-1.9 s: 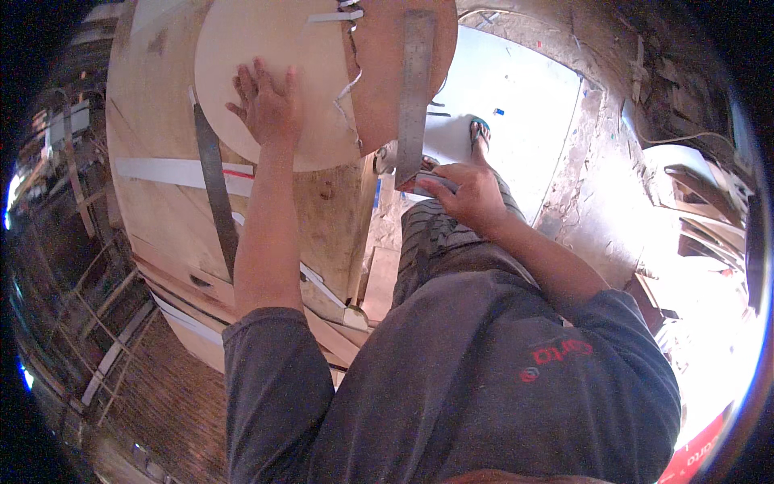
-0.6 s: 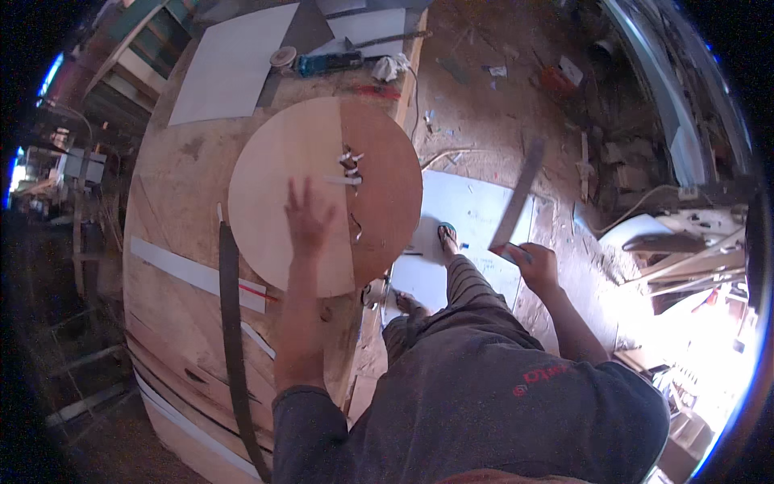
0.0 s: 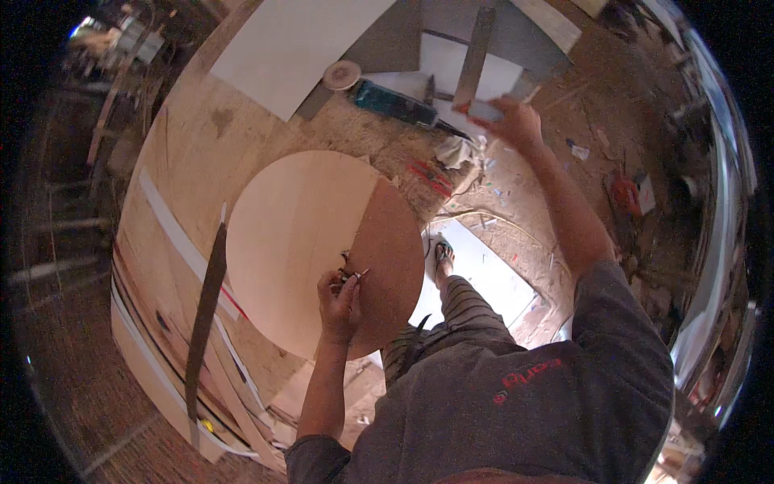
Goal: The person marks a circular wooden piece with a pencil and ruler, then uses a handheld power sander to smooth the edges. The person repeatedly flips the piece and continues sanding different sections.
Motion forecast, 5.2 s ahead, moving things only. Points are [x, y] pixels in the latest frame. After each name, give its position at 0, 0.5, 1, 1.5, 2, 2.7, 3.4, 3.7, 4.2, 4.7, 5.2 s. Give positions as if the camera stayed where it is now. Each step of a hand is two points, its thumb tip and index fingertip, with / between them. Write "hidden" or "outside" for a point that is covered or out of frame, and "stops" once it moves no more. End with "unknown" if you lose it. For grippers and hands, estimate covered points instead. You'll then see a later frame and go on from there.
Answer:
metal try square ruler: [473, 67] [412, 57] [432, 65] stops
teal angle grinder sander: [385, 99] [385, 99] [396, 81] [549, 252] [485, 360] [463, 421] [410, 404] [390, 399] [333, 383] [406, 382] [366, 373]
white masking tape scraps: [348, 275] [369, 392] hidden hidden hidden hidden hidden hidden hidden hidden hidden
left hand: [353, 288]/[355, 276] [366, 379]/[360, 374] [357, 395]/[350, 395] [339, 341]/[344, 334] [435, 392]/[422, 346] [454, 439]/[462, 408] [399, 443]/[412, 423] [355, 420]/[357, 407] [299, 292]/[272, 254] unknown
right hand: [472, 125]/[490, 104] [388, 91]/[399, 66] [406, 103]/[406, 79] [522, 265]/[544, 225] [465, 369]/[479, 330] [473, 435]/[457, 384] [444, 411]/[408, 387] [402, 404]/[396, 378] [324, 401]/[347, 374] [385, 392]/[415, 372] [356, 390]/[379, 364]

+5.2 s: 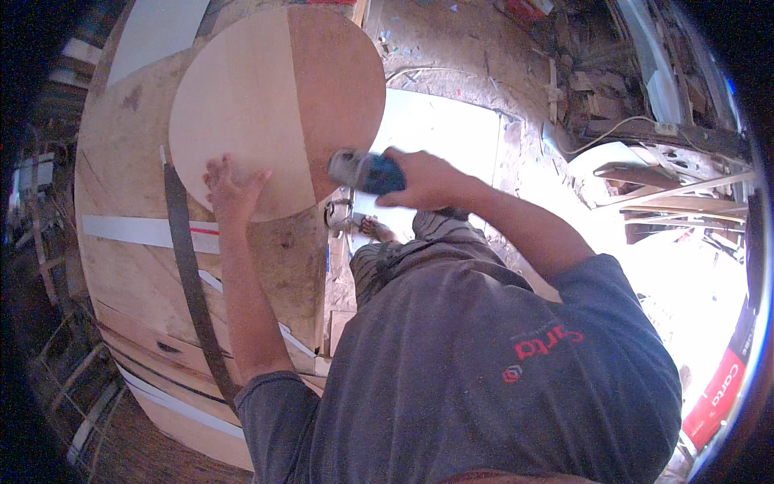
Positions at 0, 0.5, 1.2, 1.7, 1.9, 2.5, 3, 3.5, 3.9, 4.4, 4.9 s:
teal angle grinder sander: [381, 175] [431, 86] [398, 14] outside outside outside [426, 118] [417, 62] [371, 9] [355, 1] outside
left hand: [266, 174]/[222, 154] [280, 181]/[230, 170] [375, 165]/[294, 148] [378, 169]/[291, 152] [378, 169]/[292, 152] [378, 164]/[294, 149] [350, 179]/[289, 152] [307, 196]/[258, 197] [338, 125]/[283, 139] [345, 113]/[282, 135] [349, 115]/[284, 139]
right hand: [384, 205]/[390, 166] [434, 112]/[428, 84] [414, 27]/[393, 13] outside outside [355, 7]/[338, 1] [436, 141]/[421, 110] [421, 84]/[412, 61] [383, 21]/[368, 10] outside outside

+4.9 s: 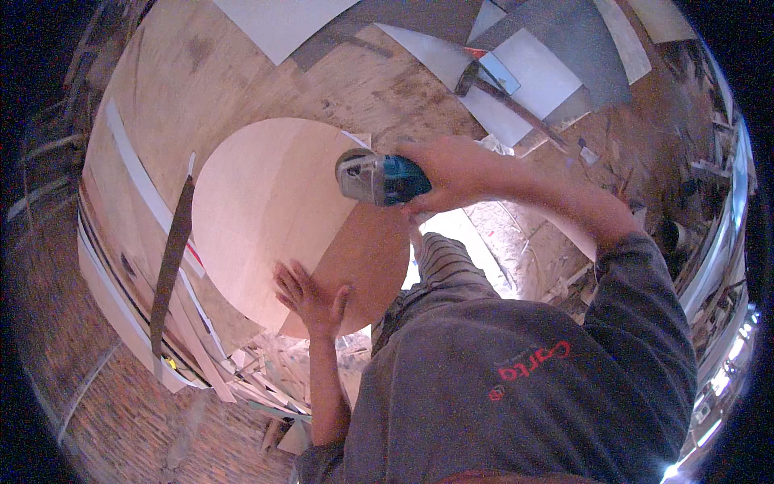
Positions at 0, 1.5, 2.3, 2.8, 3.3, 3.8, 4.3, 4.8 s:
teal angle grinder sander: [399, 179] [471, 319] [512, 203] [454, 113] [400, 50] [384, 67] [380, 71] [411, 73]
left hand: [350, 286]/[291, 263] [348, 297]/[312, 271] [491, 293]/[484, 268] [479, 208]/[442, 169] [338, 321]/[328, 324] [314, 340]/[320, 342] [295, 338]/[310, 332] [295, 337]/[305, 317]
right hand: [408, 212]/[399, 163] [481, 328]/[459, 316] [538, 248]/[503, 198] [420, 154]/[436, 114] [404, 82]/[405, 58] [389, 97]/[409, 62] [381, 100]/[395, 65] [379, 163]/[382, 152]

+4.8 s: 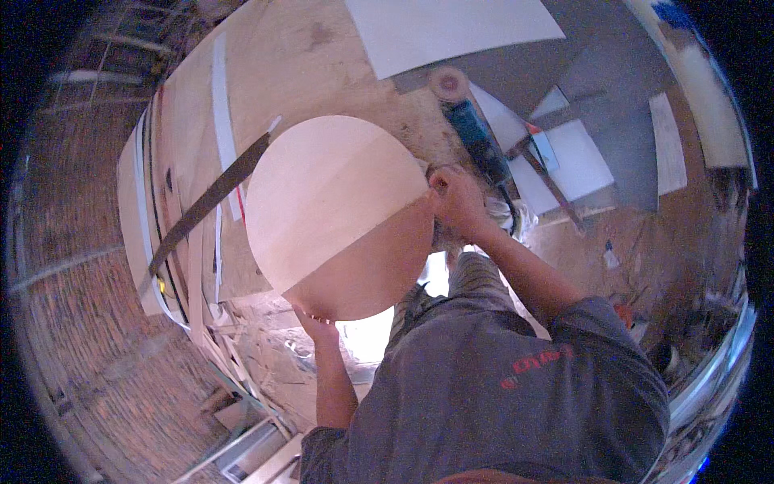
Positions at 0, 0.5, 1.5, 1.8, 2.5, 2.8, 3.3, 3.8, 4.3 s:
round two-tone wooden disc: [340, 218] [351, 210] [379, 165] [362, 152] [245, 188] [252, 212] [315, 227] [332, 228] [332, 219]
red-handled hand tool: [465, 217] [465, 217] [465, 217] [465, 217] [465, 217] [465, 217] [465, 217] [469, 198] [499, 266]
left hand: [292, 305]/[307, 296] [301, 290]/[310, 283] [226, 324]/[205, 304] [207, 360]/[167, 335] [141, 357]/[93, 326] [174, 340]/[126, 313] [219, 328]/[172, 303] [237, 340]/[184, 312] [229, 335]/[171, 297]
right hand: [427, 188]/[433, 181] [388, 127]/[406, 124] [506, 184]/[491, 163] [479, 190]/[459, 167] [424, 155]/[397, 160] [407, 180]/[396, 177] [437, 201]/[438, 196] [465, 189]/[478, 185] [499, 239]/[502, 240]

